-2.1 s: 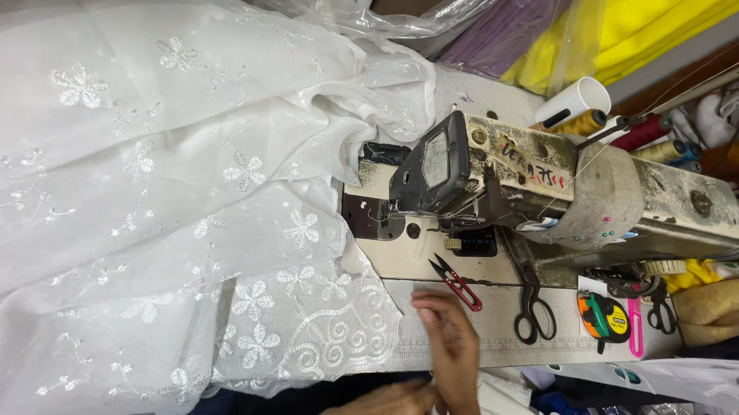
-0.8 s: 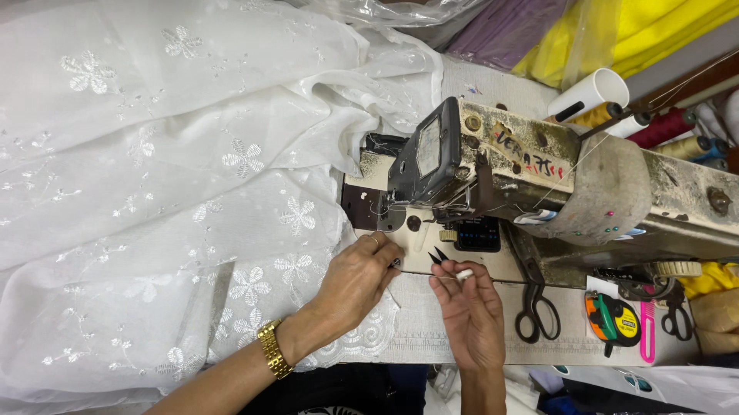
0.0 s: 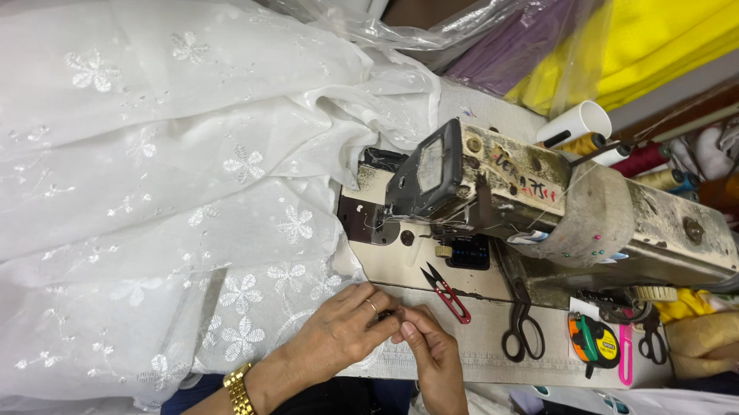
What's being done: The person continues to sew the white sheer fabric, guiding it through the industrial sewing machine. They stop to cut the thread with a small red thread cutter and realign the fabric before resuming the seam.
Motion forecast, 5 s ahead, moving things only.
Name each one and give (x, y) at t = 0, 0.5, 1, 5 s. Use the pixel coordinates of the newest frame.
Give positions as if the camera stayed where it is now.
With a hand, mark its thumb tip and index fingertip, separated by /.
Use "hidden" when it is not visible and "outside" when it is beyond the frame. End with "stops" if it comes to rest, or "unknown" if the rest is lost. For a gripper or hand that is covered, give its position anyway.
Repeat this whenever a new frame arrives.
small metal presser foot: (390, 315) (404, 324) (416, 333) hidden
left hand: (399, 324)/(393, 319) (389, 312)/(396, 311) (425, 347)/(426, 317) outside
right hand: (404, 324)/(387, 309) (399, 327)/(395, 323) (428, 328)/(430, 328) (382, 240)/(408, 237)

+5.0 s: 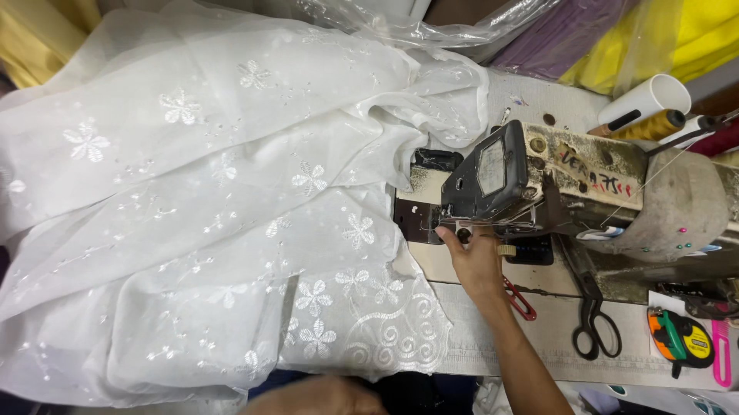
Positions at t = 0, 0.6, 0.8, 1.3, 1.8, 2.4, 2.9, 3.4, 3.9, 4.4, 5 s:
left hand: outside (452, 231)/(440, 227) (441, 227)/(438, 219) (433, 223)/(430, 215) stops
right hand: (438, 238)/(463, 233) (449, 254)/(451, 250) (452, 251)/(453, 248) (440, 234)/(459, 226) (455, 231)/(456, 227) (456, 238)/(456, 237) stops

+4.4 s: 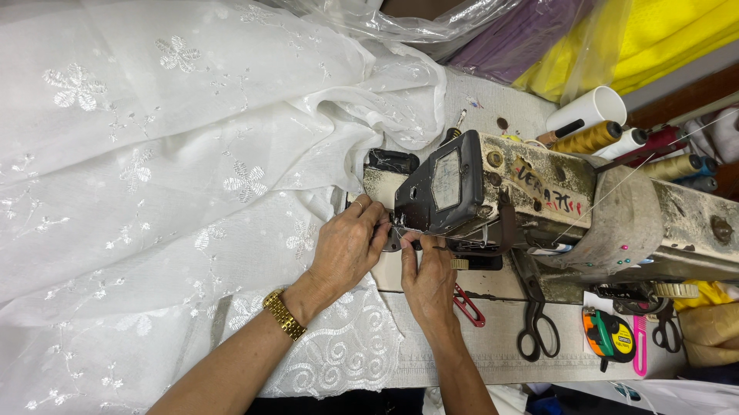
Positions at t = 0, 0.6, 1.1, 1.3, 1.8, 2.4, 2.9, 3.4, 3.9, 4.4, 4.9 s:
white sheer embroidered fabric: (199, 209) (199, 209) (199, 209) (199, 209) (199, 209) (145, 234) (139, 236) (139, 238) (139, 229) (143, 218) (150, 212)
left hand: (388, 226)/(382, 226) (387, 226)/(382, 226) (388, 226)/(382, 226) (388, 226)/(382, 226) (383, 221)/(381, 216) (328, 242)/(329, 225) (346, 241)/(339, 203) (361, 282)/(369, 251) (366, 276)/(375, 241) (374, 263)/(386, 227) (379, 253)/(397, 212)
right hand: (407, 244)/(406, 245) (407, 244)/(406, 244) (407, 244)/(406, 244) (408, 243)/(407, 244) (429, 250)/(441, 252) (376, 312)/(384, 291) (427, 310)/(415, 296) (390, 314)/(397, 281) (384, 314)/(388, 279) (375, 308)/(385, 272) (372, 296)/(388, 263)

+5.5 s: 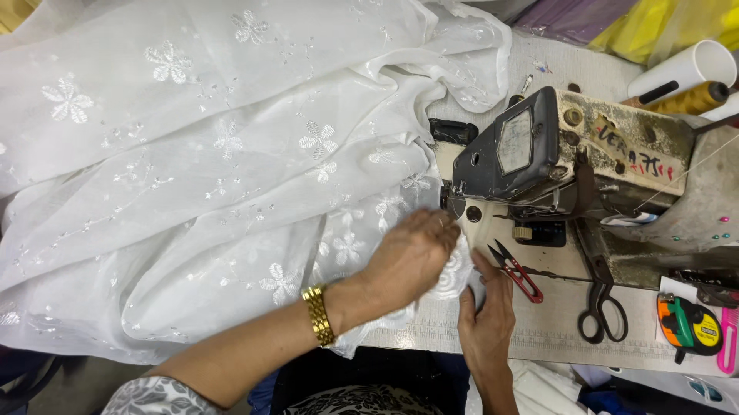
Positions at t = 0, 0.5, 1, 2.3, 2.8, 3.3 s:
left hand: (428, 242)/(456, 236) (407, 266)/(433, 248) (430, 271)/(444, 239) (433, 263)/(444, 242) (433, 254)/(444, 232) (431, 251)/(447, 225)
right hand: (468, 287)/(477, 256) (450, 276)/(450, 262) (438, 283)/(438, 274) (455, 235)/(449, 236) (460, 236)/(456, 235) (454, 272)/(444, 255)

